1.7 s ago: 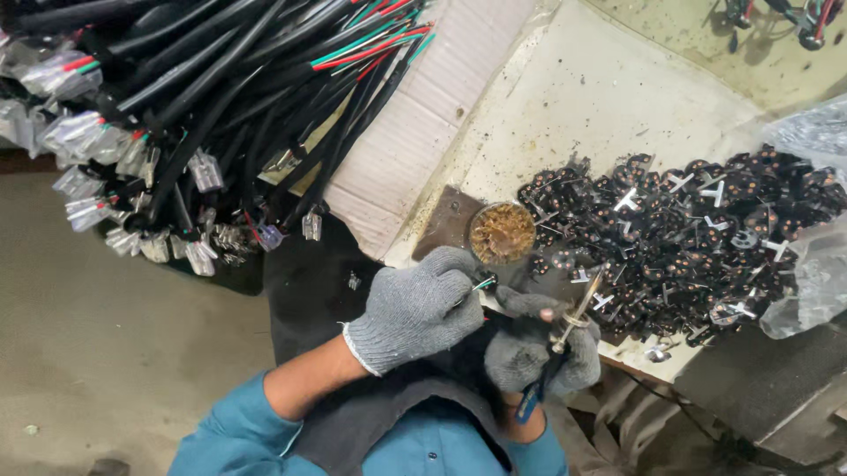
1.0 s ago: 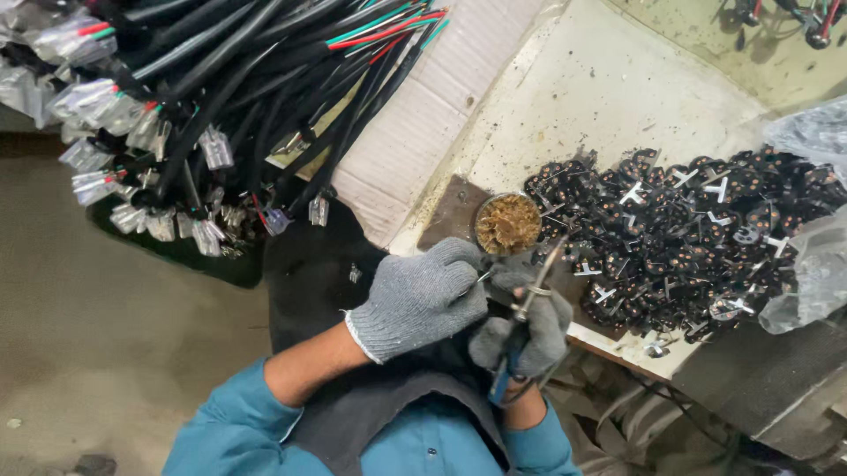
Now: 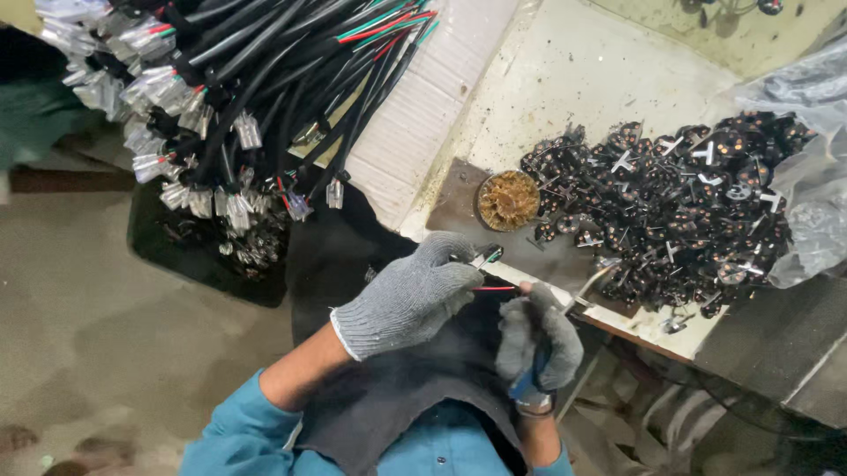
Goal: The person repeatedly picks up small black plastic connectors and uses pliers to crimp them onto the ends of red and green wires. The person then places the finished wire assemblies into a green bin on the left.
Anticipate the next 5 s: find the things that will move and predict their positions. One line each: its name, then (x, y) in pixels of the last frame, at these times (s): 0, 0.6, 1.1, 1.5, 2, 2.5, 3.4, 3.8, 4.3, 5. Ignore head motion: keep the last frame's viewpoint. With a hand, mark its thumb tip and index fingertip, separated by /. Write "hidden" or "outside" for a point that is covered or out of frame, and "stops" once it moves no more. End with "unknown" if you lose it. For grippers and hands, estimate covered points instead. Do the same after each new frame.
blue-handled soldering iron: (551, 331) (556, 323) (577, 304) (568, 307) (533, 307) (531, 311) (525, 299) (559, 345) (529, 349) (562, 333)
black cable with red and green wires: (466, 278) (471, 298) (476, 277) (451, 255) (470, 278) (467, 272) (471, 267) (473, 275) (472, 274) (473, 268)
small round black connector: (494, 253) (485, 264) (483, 262) (482, 261) (494, 285) (485, 274) (488, 258) stops
left hand: (468, 301)/(478, 277) (477, 321)/(478, 301) (486, 288)/(479, 272) (479, 259)/(463, 253) (467, 272)/(467, 267) (481, 275)/(469, 259) (487, 276)/(468, 265) (484, 277)/(467, 270) (483, 291)/(469, 273) (486, 282)/(472, 265)
right hand: (526, 307)/(531, 289) (507, 315)/(556, 291) (540, 276)/(581, 280) (529, 281)/(549, 283) (483, 286)/(501, 273) (498, 278)/(508, 269) (504, 275)/(520, 273) (544, 330)/(541, 314) (517, 342)/(524, 325) (542, 319)/(542, 308)

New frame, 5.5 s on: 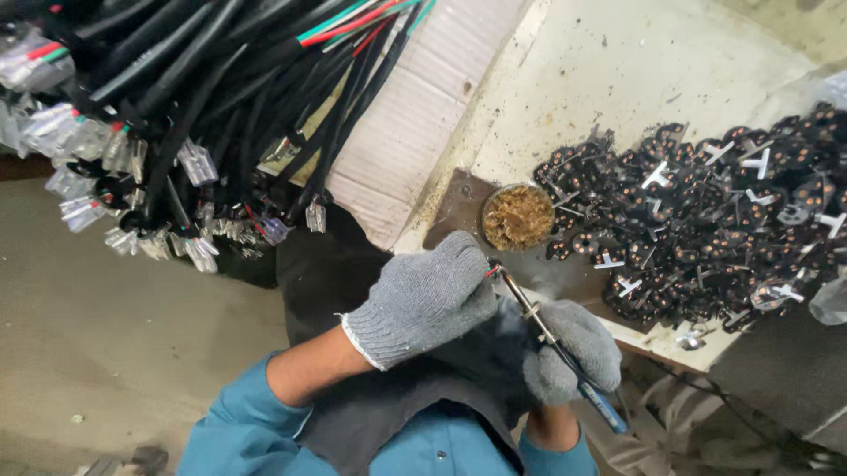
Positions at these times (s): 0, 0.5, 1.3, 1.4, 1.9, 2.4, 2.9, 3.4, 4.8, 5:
blue-handled soldering iron: (555, 344) (543, 341) (582, 320) (579, 335) (582, 274) (625, 266) (600, 294) (595, 297) (563, 272) (555, 264)
black cable with red and green wires: (478, 276) (475, 269) (475, 257) (475, 257) (478, 261) (461, 254) (460, 257) (458, 256) (633, 170) (694, 39)
small round black connector: (494, 266) (492, 260) (492, 248) (493, 250) (495, 253) (478, 246) (477, 250) (474, 248) hidden hidden
left hand: (493, 292)/(476, 275) (495, 280)/(473, 267) (493, 271)/(468, 257) (494, 269)/(472, 257) (489, 263)/(471, 258) (477, 261)/(457, 258) (475, 262)/(454, 259) (473, 266)/(451, 261) (655, 176)/(738, 163) unknown
right hand: (543, 333)/(546, 313) (531, 322)/(534, 307) (577, 308)/(568, 293) (579, 341)/(597, 311) (543, 265)/(546, 259) (595, 246)/(625, 243) (579, 262)/(592, 259) (566, 271)/(584, 272) (535, 251)/(550, 239) (527, 250)/(541, 237)

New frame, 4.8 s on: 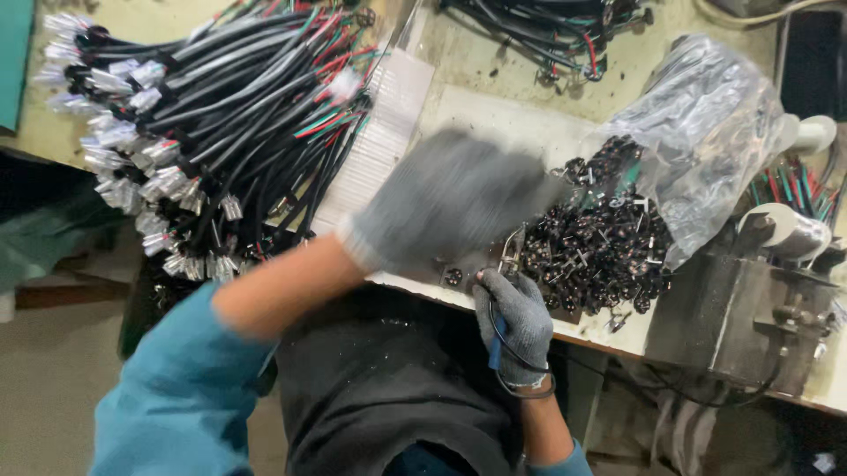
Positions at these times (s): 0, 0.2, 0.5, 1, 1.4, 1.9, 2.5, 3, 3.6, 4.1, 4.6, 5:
blue-handled soldering iron: (502, 297) (493, 292) (479, 303) (544, 331) (532, 325) (537, 357) (514, 342) (531, 341) (527, 304) (529, 301) (525, 297) (516, 362)
black cable with red and green wires: (490, 192) (502, 127) (518, 41) (518, 41) hidden hidden hidden hidden hidden hidden hidden hidden
black cable with red, green and black wires: hidden hidden hidden (291, 171) (345, 293) (439, 363) (439, 345) (430, 359) hidden hidden hidden hidden
black cable with red and green wires: hidden hidden hidden hidden (324, 211) (324, 211) hidden hidden hidden hidden hidden (378, 403)
right hand: (478, 287)/(484, 273) (471, 286)/(475, 270) (465, 290)/(471, 277) (510, 316)/(515, 306) (503, 327)/(520, 305) (489, 352)/(515, 331) (471, 354)/(493, 325) (491, 338)/(525, 314) (514, 293)/(526, 282) (517, 292)/(535, 276) (511, 285)/(523, 267) (500, 361)/(493, 338)

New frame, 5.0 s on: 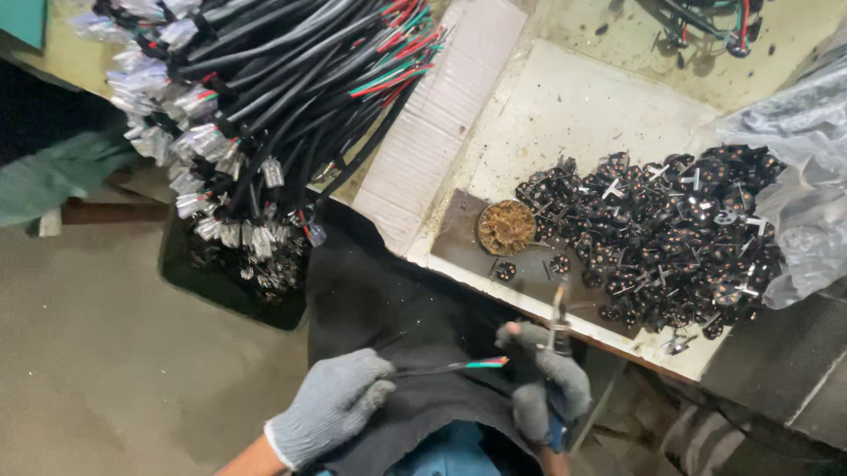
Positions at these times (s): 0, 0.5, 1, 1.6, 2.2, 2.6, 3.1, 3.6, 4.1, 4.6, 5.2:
blue-handled soldering iron: (557, 360) (573, 347) (566, 334) (564, 330) (565, 335) (563, 340) (564, 374) (565, 366) (569, 343) (562, 367) (542, 371)
black cable with red and green wires: (404, 372) (469, 335) (473, 316) (473, 332) (444, 285) (455, 305) (463, 306) (459, 306) (457, 297) (459, 310) (460, 312)
left hand: (398, 382)/(396, 368) (481, 339)/(487, 336) (493, 315)/(493, 308) (493, 336)/(491, 327) (491, 273)/(471, 271) (487, 302)/(476, 291) (498, 318)/(490, 292) (495, 303)/(489, 291) (497, 294)/(480, 287) (498, 309)/(482, 300) (499, 308)/(481, 304)
right hand: (539, 354)/(536, 330) (539, 325)/(565, 315) (507, 326)/(550, 318) (507, 333)/(554, 311) (524, 305)/(536, 299) (536, 322)/(561, 302) (543, 352)/(547, 339) (547, 347)/(547, 331) (558, 330)/(550, 316) (549, 354)/(551, 335) (535, 354)/(536, 341)

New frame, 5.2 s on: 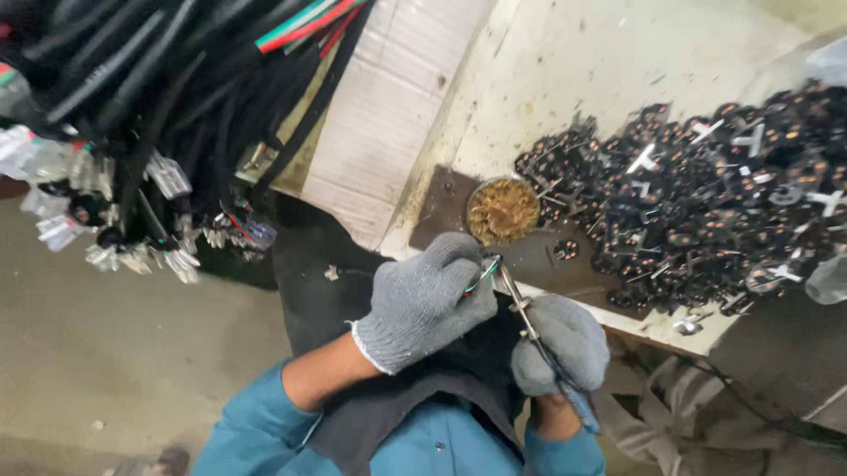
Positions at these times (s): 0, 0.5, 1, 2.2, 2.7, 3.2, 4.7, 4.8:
blue-handled soldering iron: (540, 346) (541, 344) (594, 321) (600, 328) (587, 323) (572, 330) (528, 293) (515, 286)
black cable with red and green wires: (447, 290) (448, 284) (450, 271) (456, 285) (454, 282) (467, 310) (456, 269) (459, 259)
small round black connector: (492, 262) (494, 261) (493, 255) (491, 262) (492, 262) (502, 293) (483, 272) (482, 270)
left hand: (493, 284)/(472, 281) (490, 286)/(473, 279) (489, 272)/(472, 267) (491, 291)/(474, 282) (484, 284)/(469, 270) (486, 326)/(486, 306) (463, 276)/(461, 270) (469, 268)/(474, 263)
right hand: (533, 329)/(534, 313) (528, 327)/(530, 308) (595, 328)/(592, 293) (589, 310)/(595, 290) (566, 336)/(553, 304) (512, 348)/(565, 315) (476, 268)/(496, 260) (481, 263)/(496, 258)

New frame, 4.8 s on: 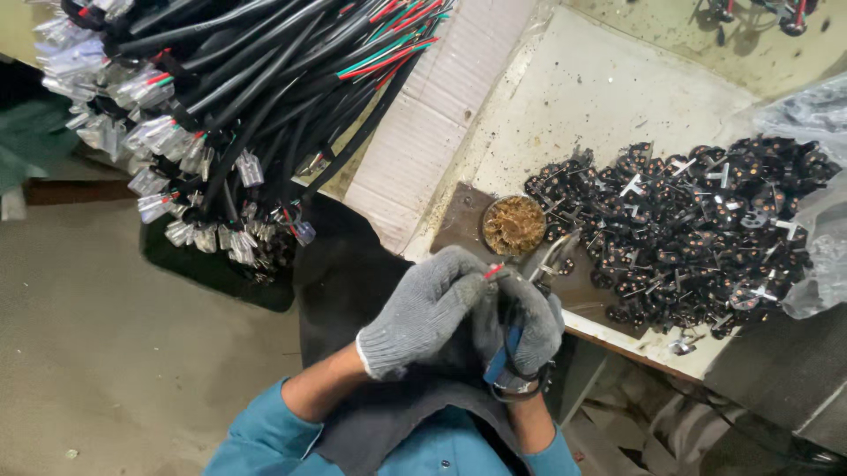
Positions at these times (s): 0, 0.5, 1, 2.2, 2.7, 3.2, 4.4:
blue-handled soldering iron: (520, 311) (534, 310) (566, 356) (563, 353) (562, 355) (545, 360) (656, 402)
small round black connector: (493, 287) (489, 278) (495, 279) (496, 279) (499, 285) (493, 282) (500, 270)
left hand: (480, 287)/(484, 284) (486, 292)/(470, 284) (498, 303)/(473, 293) (501, 303)/(476, 290) (503, 304)/(477, 292) (497, 301)/(477, 287) (504, 285)/(490, 273)
right hand: (489, 288)/(503, 283) (513, 285)/(515, 280) (554, 348)/(556, 322) (545, 335)/(540, 321) (547, 352)/(547, 325) (536, 344)/(536, 328) (591, 341)/(590, 315)

